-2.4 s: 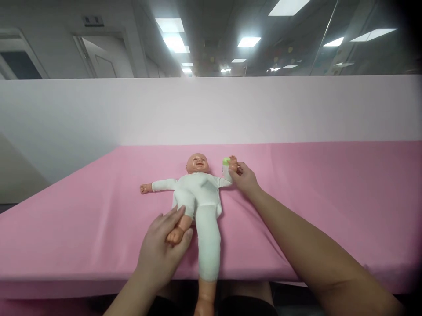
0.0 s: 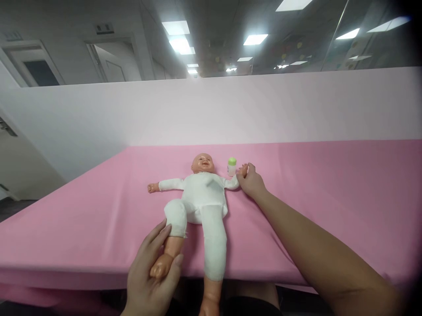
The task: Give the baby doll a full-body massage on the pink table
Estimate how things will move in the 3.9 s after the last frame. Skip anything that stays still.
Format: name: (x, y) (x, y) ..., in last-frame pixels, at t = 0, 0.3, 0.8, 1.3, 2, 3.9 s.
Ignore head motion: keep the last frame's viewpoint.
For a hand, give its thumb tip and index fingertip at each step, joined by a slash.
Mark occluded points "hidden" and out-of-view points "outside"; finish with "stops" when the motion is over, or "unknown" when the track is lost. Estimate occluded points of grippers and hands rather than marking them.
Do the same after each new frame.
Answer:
left hand: (175, 255)/(167, 228) (184, 224)/(177, 201) (199, 210)/(193, 194) (165, 272)/(161, 242) (144, 239)/(149, 217) (188, 179)/(192, 174)
right hand: (239, 174)/(248, 163) (219, 185)/(214, 175) (215, 191)/(207, 186) (246, 170)/(252, 165) (244, 179)/(246, 184) unknown

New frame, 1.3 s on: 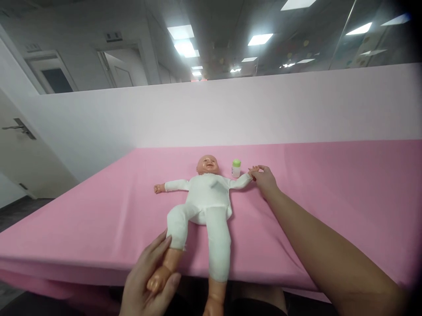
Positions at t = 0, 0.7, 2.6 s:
left hand: (172, 270)/(167, 240) (152, 237)/(157, 216) (193, 180)/(196, 175)
right hand: (251, 170)/(256, 166) (249, 179)/(251, 185) unknown

